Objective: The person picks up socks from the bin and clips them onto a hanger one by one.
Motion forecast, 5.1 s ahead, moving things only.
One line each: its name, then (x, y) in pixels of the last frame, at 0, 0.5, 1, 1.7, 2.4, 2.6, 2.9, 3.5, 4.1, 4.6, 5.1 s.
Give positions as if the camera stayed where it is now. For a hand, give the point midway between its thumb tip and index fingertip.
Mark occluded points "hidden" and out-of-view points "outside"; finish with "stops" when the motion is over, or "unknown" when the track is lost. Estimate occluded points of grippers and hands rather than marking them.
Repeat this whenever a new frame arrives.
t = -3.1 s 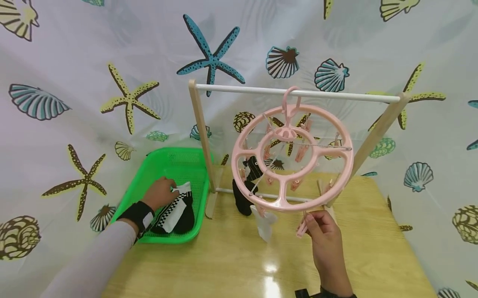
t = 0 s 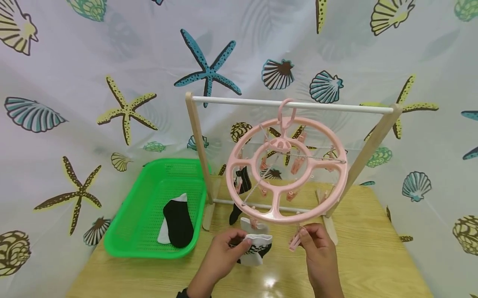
black and white checkered sock: (256, 248) (287, 253) (286, 253) (276, 254) (276, 257) (276, 258) (269, 260) (267, 261) (244, 238) stops
left hand: (253, 235) (281, 246) (281, 240) (271, 233) (277, 215) (275, 215) (277, 214) (274, 212) (266, 209) (258, 207) (254, 205)
right hand: (299, 225) (296, 224) (294, 225) (293, 224) (292, 223) (289, 224) (287, 224) (286, 222) (313, 220) (312, 200) (308, 201)

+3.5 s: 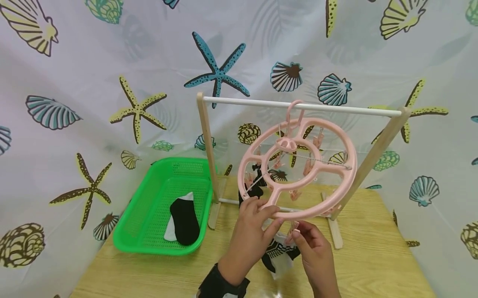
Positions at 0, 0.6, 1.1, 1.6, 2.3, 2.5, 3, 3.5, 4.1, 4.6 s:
pink round clip hanger: (294, 163) (290, 165) (287, 164) (286, 165) (280, 165) (280, 164) (275, 163) (281, 162) stops
black and white checkered sock: (279, 257) (259, 232) stops
left hand: (280, 212) (273, 209) (265, 206) (261, 205) (253, 204) (251, 203) (247, 202) (237, 205) (187, 199) (185, 206)
right hand: (292, 223) (320, 221) (319, 202) (314, 202) (299, 217) stops

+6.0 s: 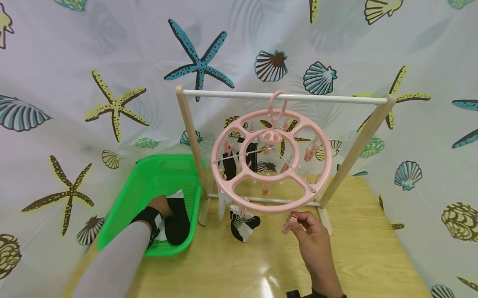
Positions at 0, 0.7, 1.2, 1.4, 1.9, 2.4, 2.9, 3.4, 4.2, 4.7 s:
plain black sock: (177, 222) (177, 223) (178, 223) (178, 223) (182, 223) (212, 238) (253, 281) (273, 251) (278, 255) (279, 255)
left hand: (174, 204) (177, 200) (176, 205) (180, 202) (188, 196) (220, 230) (253, 246) (274, 229) (278, 229) (274, 225)

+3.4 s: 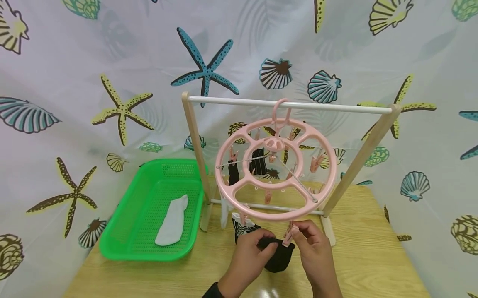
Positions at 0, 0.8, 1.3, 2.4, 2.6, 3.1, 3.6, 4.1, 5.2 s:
plain black sock: (278, 255) (283, 258) (284, 258) (281, 263) (272, 258) (257, 244) stops
left hand: (277, 237) (281, 236) (277, 232) (269, 211) (267, 209) (262, 206) (260, 206) (256, 205) (243, 199)
right hand: (289, 222) (288, 222) (290, 220) (285, 217) (285, 215) (306, 217) (314, 190) (303, 199) (288, 217)

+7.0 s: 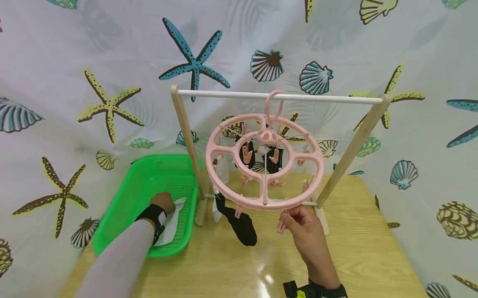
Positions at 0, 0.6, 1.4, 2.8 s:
plain white sock: (170, 223) (194, 202) (254, 245) hidden
left hand: (176, 200) (196, 202) (260, 247) unknown

